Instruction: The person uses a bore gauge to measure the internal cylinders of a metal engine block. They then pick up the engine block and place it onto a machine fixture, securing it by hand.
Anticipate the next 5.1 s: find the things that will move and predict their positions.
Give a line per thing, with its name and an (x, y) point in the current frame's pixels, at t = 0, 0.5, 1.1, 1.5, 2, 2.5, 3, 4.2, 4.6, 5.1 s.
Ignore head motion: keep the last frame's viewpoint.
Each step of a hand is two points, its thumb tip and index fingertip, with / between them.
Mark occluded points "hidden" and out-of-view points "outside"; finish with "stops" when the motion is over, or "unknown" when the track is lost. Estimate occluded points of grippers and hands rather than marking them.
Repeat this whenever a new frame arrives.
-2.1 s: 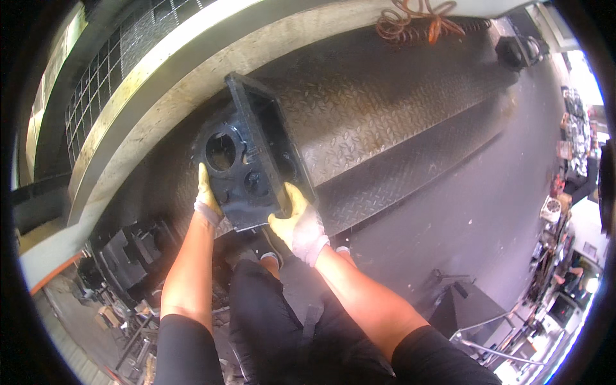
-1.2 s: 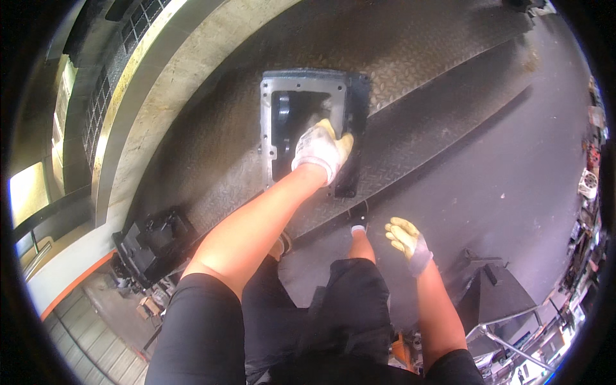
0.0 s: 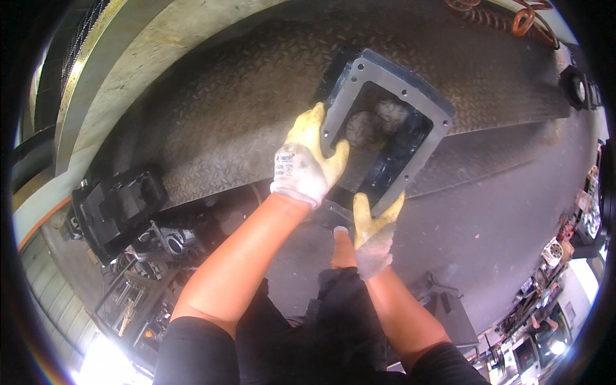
dark metal engine block with machined flange: (383, 133) (387, 121) (354, 135) stops
small metal bore gauge: hidden hidden hidden hidden hidden (143, 361) outside (401, 232) (416, 38) (415, 36)
left hand: (341, 142)/(318, 106) (345, 121)/(318, 80) (171, 360)/(179, 355) (157, 375)/(160, 372) (147, 363)/(141, 361) (147, 363)/(145, 362) outside/(165, 384) (320, 278)/(332, 275) (325, 253)/(328, 243) (311, 244)/(318, 233)
right hand: (361, 197)/(398, 178) (361, 189)/(392, 167) (408, 213)/(412, 221) (357, 188)/(363, 194) (231, 264)/(236, 255) (262, 277)/(269, 269) outside/(170, 377) (389, 240)/(394, 229) (400, 42)/(413, 38) (402, 42)/(419, 36)

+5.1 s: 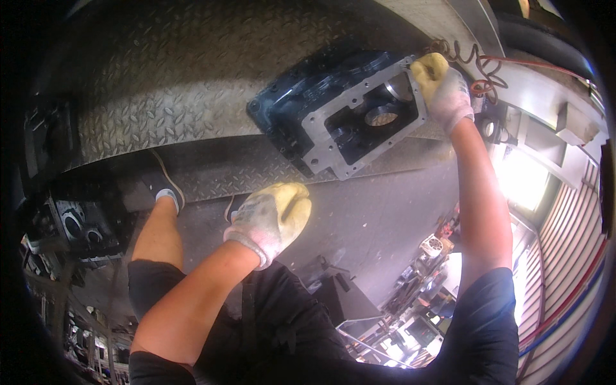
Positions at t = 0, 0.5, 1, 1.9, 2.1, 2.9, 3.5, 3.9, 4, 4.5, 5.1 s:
small metal bore gauge: (420, 65) (414, 65) (410, 64) (420, 70) (432, 64) (413, 67) (409, 69) (410, 67) (417, 61) (418, 68) (413, 66)
left hand: (303, 203)/(299, 195) (304, 195)/(299, 187) (304, 193)/(297, 185) (294, 194)/(288, 186) (294, 193)/(289, 184) (296, 182)/(294, 177) (294, 175)/(292, 171) (303, 190)/(296, 182) (301, 191)/(296, 184) (296, 183)/(294, 179) (299, 173)/(296, 170)
right hand: (413, 66)/(418, 65) (408, 68)/(417, 68) (419, 63)/(423, 64) (419, 75)/(427, 67) (419, 65)/(423, 63) (407, 71)/(410, 66) (403, 70)/(407, 64) (405, 67)/(403, 62) (407, 60)/(404, 55) (418, 73)/(424, 66) (408, 71)/(417, 73)

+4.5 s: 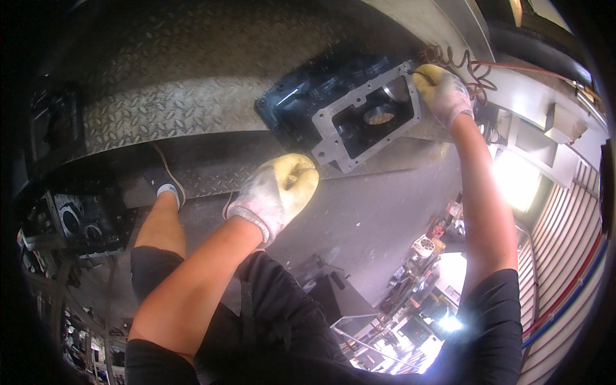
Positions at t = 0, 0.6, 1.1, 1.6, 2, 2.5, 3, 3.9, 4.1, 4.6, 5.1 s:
small metal bore gauge: (417, 73) (412, 71) hidden hidden hidden (384, 330) outside hidden hidden hidden hidden
left hand: (306, 174)/(303, 171) (309, 165)/(305, 162) (316, 156)/(309, 153) (311, 154)/(303, 151) (374, 269)/(375, 244) (366, 339)/(370, 336) outside unknown
right hand: (417, 77)/(422, 71) (408, 75)/(416, 77) (404, 73)/(410, 73) (470, 86)/(469, 84) (394, 273)/(397, 243) (386, 349)/(388, 318) (314, 308)/(310, 286) (217, 338)/(212, 320) (261, 320)/(260, 300) (337, 275)/(328, 280) (371, 193)/(355, 197)

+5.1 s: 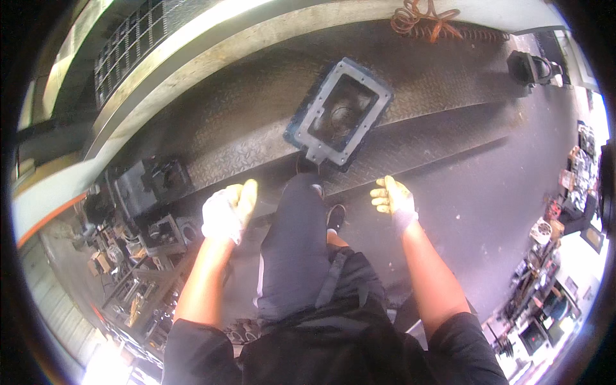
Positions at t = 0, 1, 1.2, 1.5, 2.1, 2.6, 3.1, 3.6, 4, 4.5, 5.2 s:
dark metal engine block with machined flange: (340, 114) (345, 112) (375, 111) (427, 98) (444, 91) stops
left hand: (254, 186)/(244, 202) (317, 104)/(311, 92) (354, 96)/(345, 79) (419, 75)/(415, 64) (417, 94)/(411, 74) (173, 221)/(169, 219) (134, 202)/(141, 197) unknown
right hand: (386, 176)/(379, 183) (347, 126)/(354, 126) (380, 127)/(384, 125) (421, 115)/(424, 119) (451, 120)/(445, 131) outside unknown

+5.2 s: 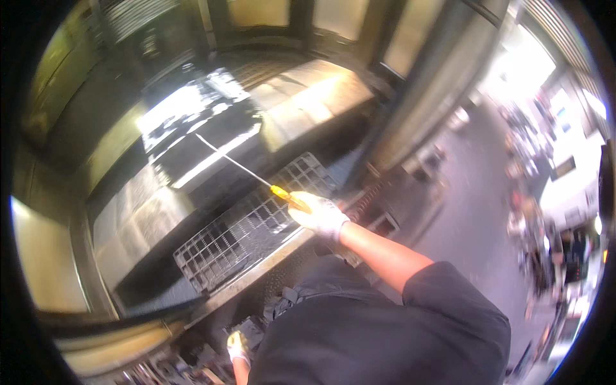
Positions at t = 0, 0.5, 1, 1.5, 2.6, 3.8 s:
yellow air blow gun with orange hose: (287, 196) (398, 175) (390, 152) hidden hidden hidden
left hand: (237, 330)/(240, 332) (230, 310)/(232, 312) (277, 336)/(275, 338) (328, 351)/(329, 353) (311, 336)/(315, 332) (278, 334)/(282, 328)
right hand: (296, 208)/(297, 194) (383, 180)/(385, 166) (387, 155)/(388, 163) (324, 206)/(328, 207) (240, 348)/(238, 337) (236, 298)/(244, 294)

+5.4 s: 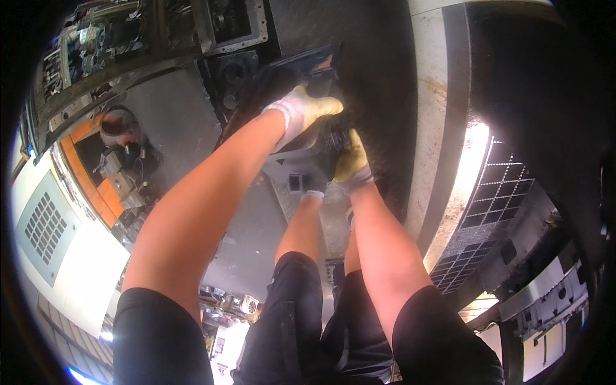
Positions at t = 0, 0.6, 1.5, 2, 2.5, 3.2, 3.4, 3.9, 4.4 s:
grey cast metal engine block: (294, 120) (297, 121) (300, 245) (353, 383) outside outside outside hidden hidden
left hand: (343, 107)/(323, 103) (318, 81)/(313, 93) (258, 293)/(269, 261) (270, 343)/(296, 326) outside/(420, 378) outside unknown
right hand: (354, 128)/(325, 124) (339, 113)/(314, 114) (383, 215)/(365, 212) (442, 344)/(418, 346) (469, 365)/(452, 361) outside outside unknown

